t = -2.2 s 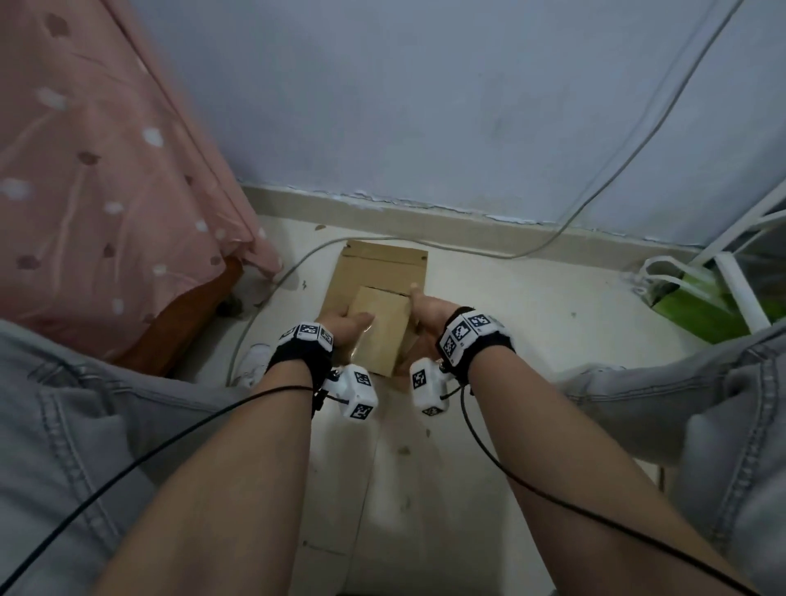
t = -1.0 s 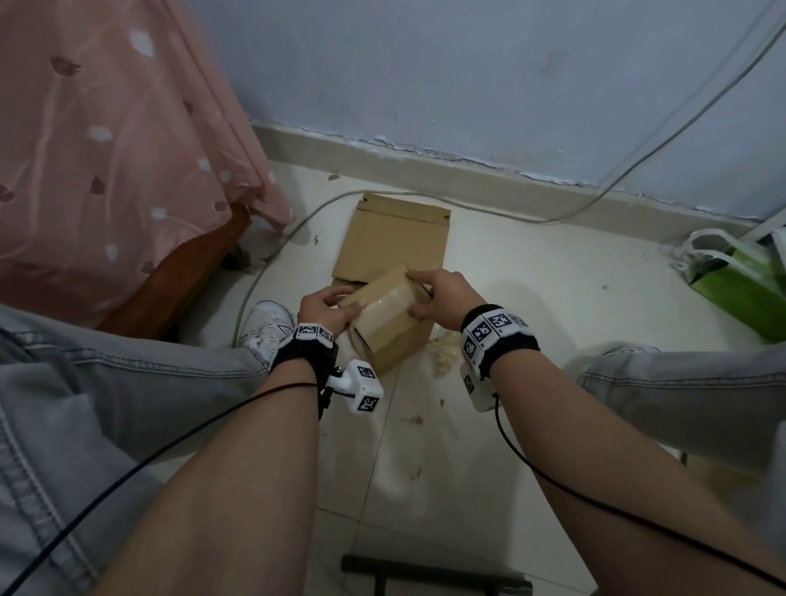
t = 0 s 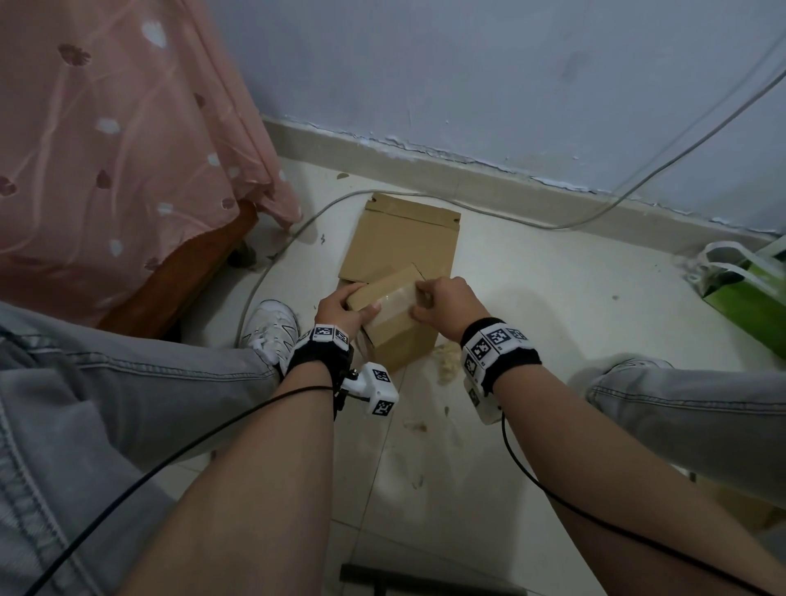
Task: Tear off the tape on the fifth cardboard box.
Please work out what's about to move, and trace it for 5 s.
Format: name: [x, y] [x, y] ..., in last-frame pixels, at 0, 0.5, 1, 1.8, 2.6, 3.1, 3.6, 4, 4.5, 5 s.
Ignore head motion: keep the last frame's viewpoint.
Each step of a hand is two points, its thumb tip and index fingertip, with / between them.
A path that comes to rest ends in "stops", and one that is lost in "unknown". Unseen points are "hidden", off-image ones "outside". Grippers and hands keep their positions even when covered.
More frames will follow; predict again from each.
left hand: [381, 304]/[369, 287] [380, 303]/[370, 285] [379, 301]/[369, 283] [345, 301]/[361, 288] [366, 305]/[366, 294] stops
right hand: [412, 309]/[421, 296] [430, 295]/[422, 286] [429, 290]/[424, 284] [417, 305]/[418, 282] [415, 309]/[421, 302] [417, 303]/[419, 295] [416, 305]/[415, 303] [435, 292]/[436, 302] [424, 299]/[420, 306] [439, 297]/[434, 283]

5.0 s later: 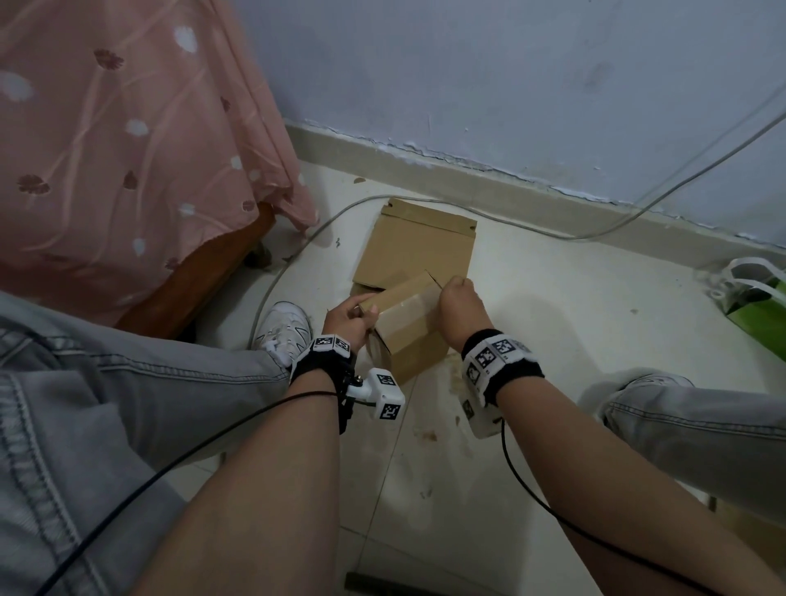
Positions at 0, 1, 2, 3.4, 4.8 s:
right hand: [454, 305]/[449, 291] [469, 288]/[470, 284] [496, 342]/[504, 336] [481, 344]/[478, 349] [483, 350]/[493, 332]

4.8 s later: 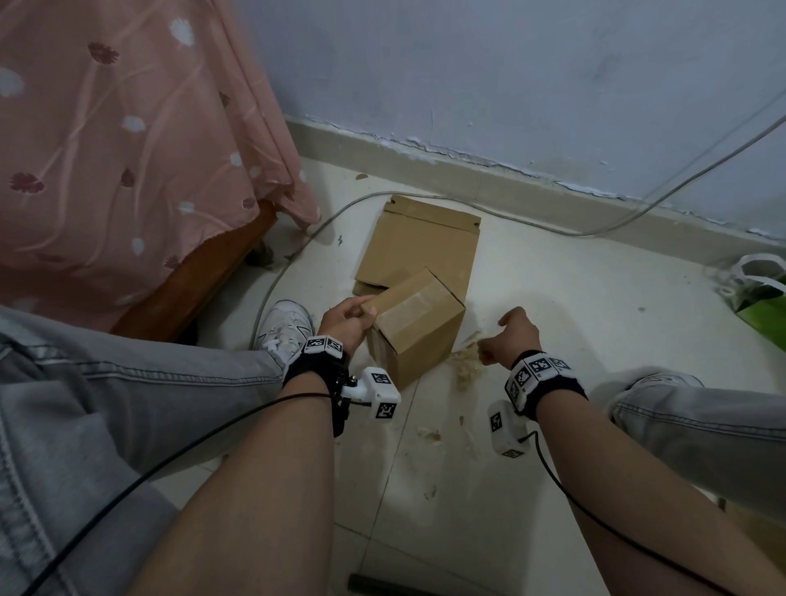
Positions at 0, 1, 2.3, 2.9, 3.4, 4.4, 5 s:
right hand: [488, 349]/[498, 331] [484, 351]/[482, 360] [475, 378]/[481, 383] [487, 367]/[485, 377] [479, 371]/[485, 369] [495, 372]/[490, 382] [474, 367]/[476, 373]

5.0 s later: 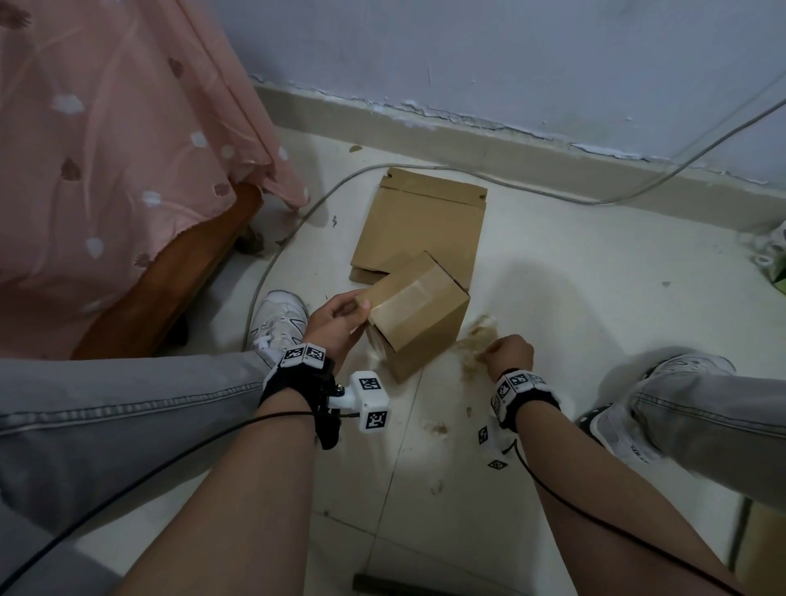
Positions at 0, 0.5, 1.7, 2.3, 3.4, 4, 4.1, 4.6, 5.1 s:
small taped brown cardboard box: [416, 312] [416, 315] [415, 312] [415, 313] [415, 319] [418, 369] stops
small piece of clear tape: hidden hidden hidden hidden hidden [457, 290] [440, 279] [425, 295] hidden
left hand: [368, 304]/[369, 293] [368, 304]/[369, 294] [369, 304]/[369, 296] [369, 305]/[369, 297] [368, 305]/[367, 296] [425, 261]/[436, 246] [442, 279]/[444, 259] [427, 297]/[423, 295] [356, 296]/[361, 290]
right hand: [481, 356]/[484, 361] [500, 357]/[497, 362] [485, 358]/[493, 374] [499, 355]/[500, 369] [510, 353]/[505, 348] [467, 277]/[461, 272] [448, 286]/[448, 274] [437, 304]/[432, 295] [486, 289]/[473, 296]

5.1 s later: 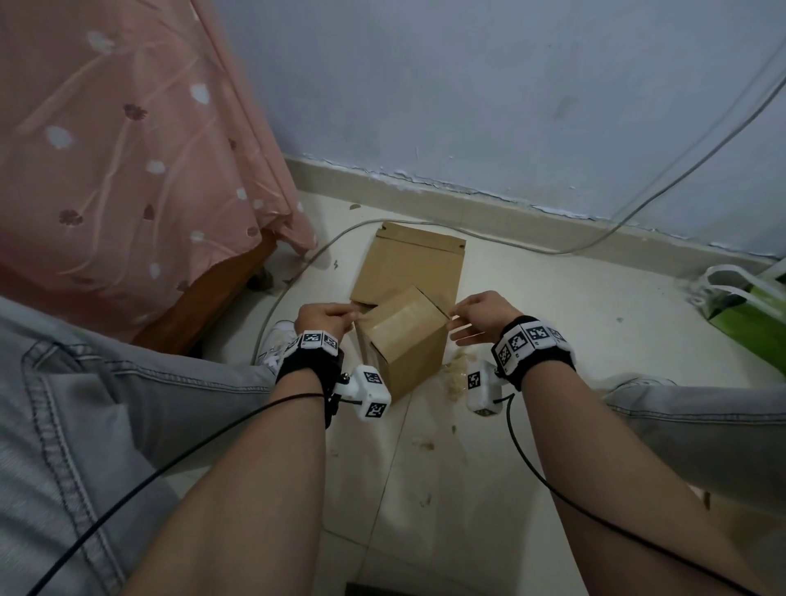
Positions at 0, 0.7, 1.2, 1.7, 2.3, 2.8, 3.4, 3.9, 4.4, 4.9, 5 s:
small taped brown cardboard box: [404, 337] [404, 337] [404, 337] [404, 332] [409, 347] [416, 358] [418, 345] [406, 344] [404, 347] [384, 333] [384, 333]
left hand: [357, 317]/[361, 311] [359, 379]/[351, 378] [382, 375]/[352, 384] [359, 339]/[345, 350] [383, 306]/[366, 336] [409, 350]/[395, 337] [396, 295]/[391, 308] [393, 302]/[390, 321] [380, 303]/[384, 345] [340, 292]/[336, 317] [349, 291]/[339, 308]
right hand: [462, 312]/[452, 318] [470, 317]/[459, 322] [469, 310]/[457, 314] [439, 304]/[440, 295] [427, 337]/[427, 318] [430, 333]/[420, 322] [419, 282]/[424, 303] [400, 302]/[415, 298] [451, 314]/[463, 353] [439, 318]/[446, 330] [429, 317]/[438, 327]

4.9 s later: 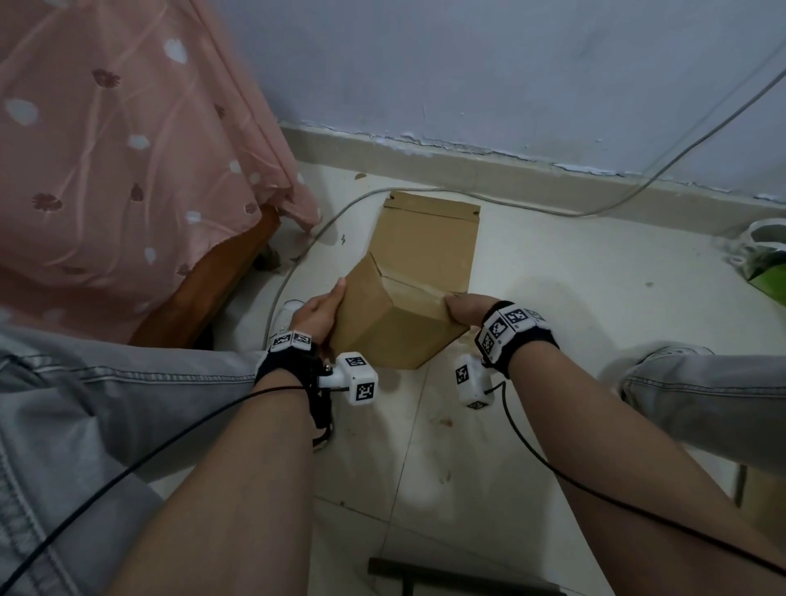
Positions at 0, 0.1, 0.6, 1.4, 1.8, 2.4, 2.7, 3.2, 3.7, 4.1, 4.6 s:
left hand: [347, 270]/[345, 296] [356, 268]/[347, 286] [378, 296]/[371, 302] [384, 296]/[368, 304] stops
right hand: [454, 292]/[461, 304] [443, 291]/[453, 301] [424, 296]/[429, 297] [414, 313]/[426, 294] [412, 303]/[428, 295] [406, 305]/[427, 299] [422, 300]/[430, 297] [421, 302]/[430, 299] [418, 297]/[430, 299] stops

